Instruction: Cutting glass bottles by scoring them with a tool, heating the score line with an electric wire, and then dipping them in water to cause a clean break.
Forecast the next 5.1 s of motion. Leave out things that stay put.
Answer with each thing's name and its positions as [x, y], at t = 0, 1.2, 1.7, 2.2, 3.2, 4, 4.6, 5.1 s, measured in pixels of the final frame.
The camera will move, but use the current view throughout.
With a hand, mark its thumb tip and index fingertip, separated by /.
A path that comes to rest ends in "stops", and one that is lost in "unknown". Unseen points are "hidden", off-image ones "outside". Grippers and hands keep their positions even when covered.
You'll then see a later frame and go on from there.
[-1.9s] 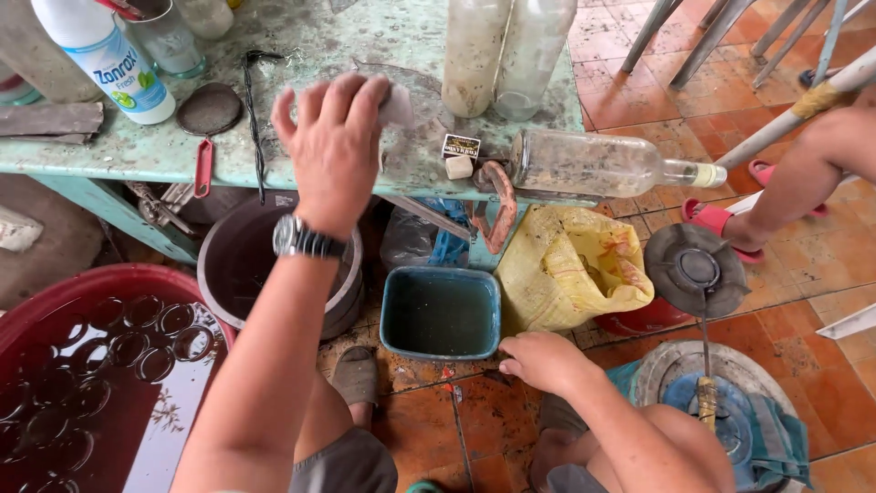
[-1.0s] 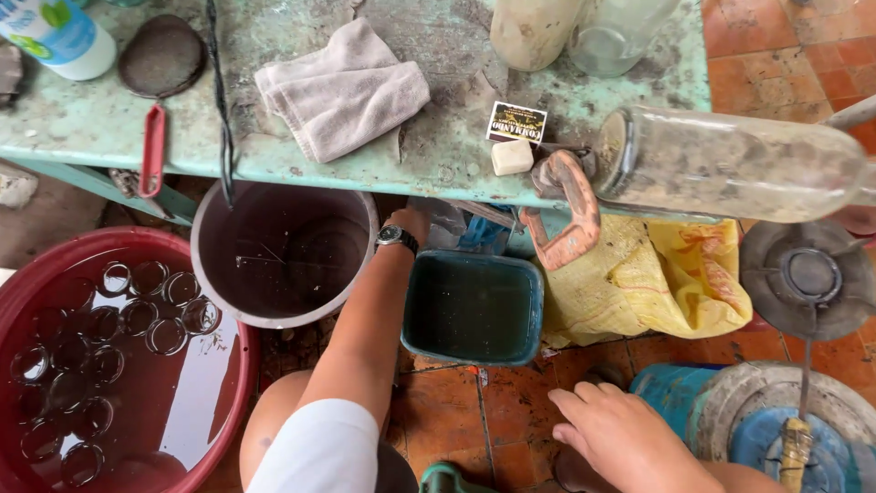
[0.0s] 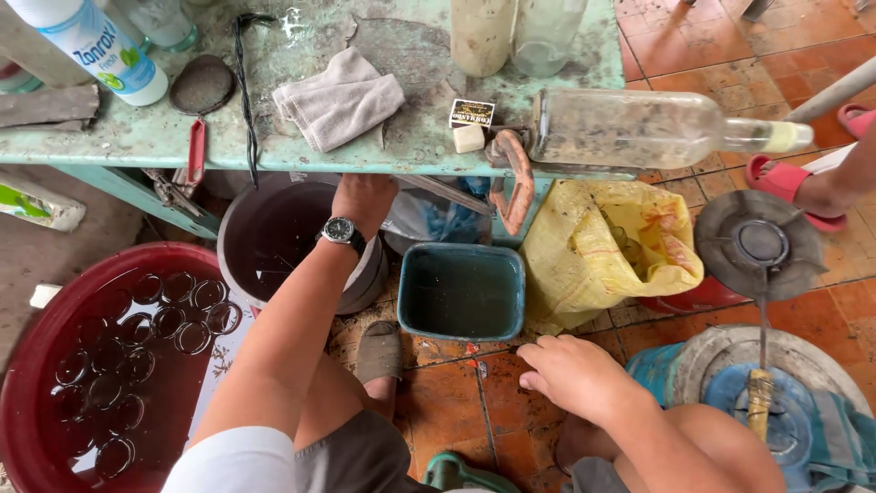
metal loop rod with wooden handle: [762, 342] [762, 342] [762, 342] [757, 342] [806, 257] [624, 275] [610, 271] [608, 269]
left hand: [381, 228]/[395, 212] [568, 179]/[567, 177] [439, 301]/[443, 281] [441, 319]/[445, 292] [444, 316]/[448, 307] [623, 172]/[655, 78] [604, 174]/[614, 93] [595, 182]/[632, 104]
right hand: [527, 381]/[536, 373] [546, 376]/[559, 371] [749, 343]/[725, 334] [762, 415]/[787, 421] [772, 368]/[762, 352] [644, 364]/[614, 390] [623, 351]/[603, 381] [622, 350]/[600, 380]

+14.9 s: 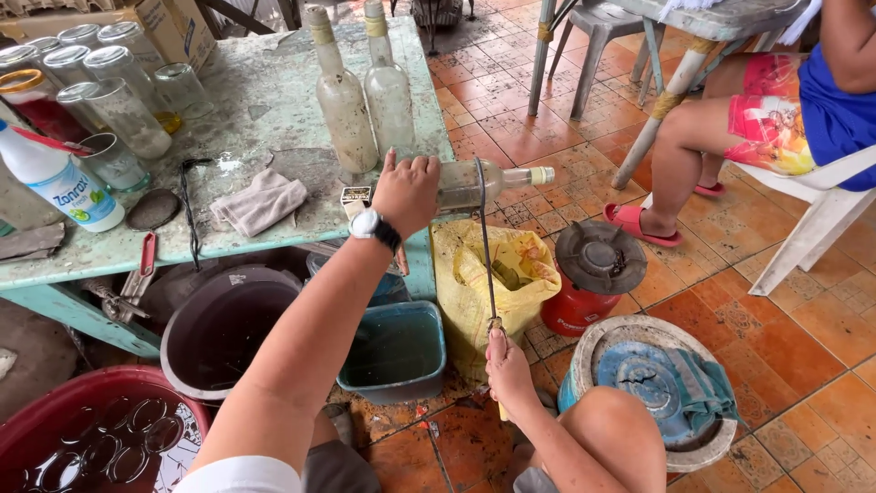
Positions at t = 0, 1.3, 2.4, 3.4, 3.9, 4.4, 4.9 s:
left hand: [435, 190]/[436, 162] [426, 204]/[438, 158] [423, 197]/[437, 160] [422, 198]/[435, 160] [420, 201]/[437, 162] [421, 193]/[434, 166] [426, 185]/[435, 168]

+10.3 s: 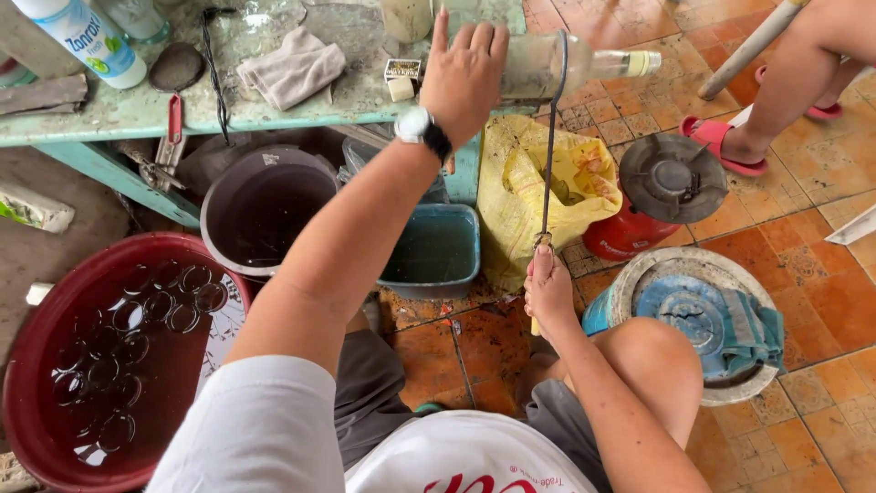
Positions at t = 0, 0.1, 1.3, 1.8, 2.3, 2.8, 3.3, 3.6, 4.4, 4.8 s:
clear glass bottle: [531, 66] [531, 67] [529, 67] [530, 65] [527, 66] [517, 66] [398, 219] [403, 239] [406, 238] [376, 234]
metal loop rod with wooden handle: [547, 181] [549, 183] [545, 189] [545, 187] [566, 190] [588, 205] [620, 185] [612, 178] [661, 174] [653, 180]
left hand: [491, 79]/[507, 29] [487, 78]/[506, 29] [470, 108]/[495, 43] [471, 104]/[496, 41] [478, 110]/[478, 31] [486, 92]/[458, 31] [375, 251]/[343, 199] [391, 247]/[388, 214] [398, 243]/[393, 206] [364, 243]/[350, 202]
right hand: [542, 244]/[532, 278] [543, 243]/[532, 278] [544, 249]/[527, 274] [544, 247]/[528, 273] [561, 245]/[536, 268] [579, 245]/[551, 268] [604, 239]/[570, 261] [594, 236]/[561, 258] [633, 246]/[597, 264] [627, 251]/[593, 268]

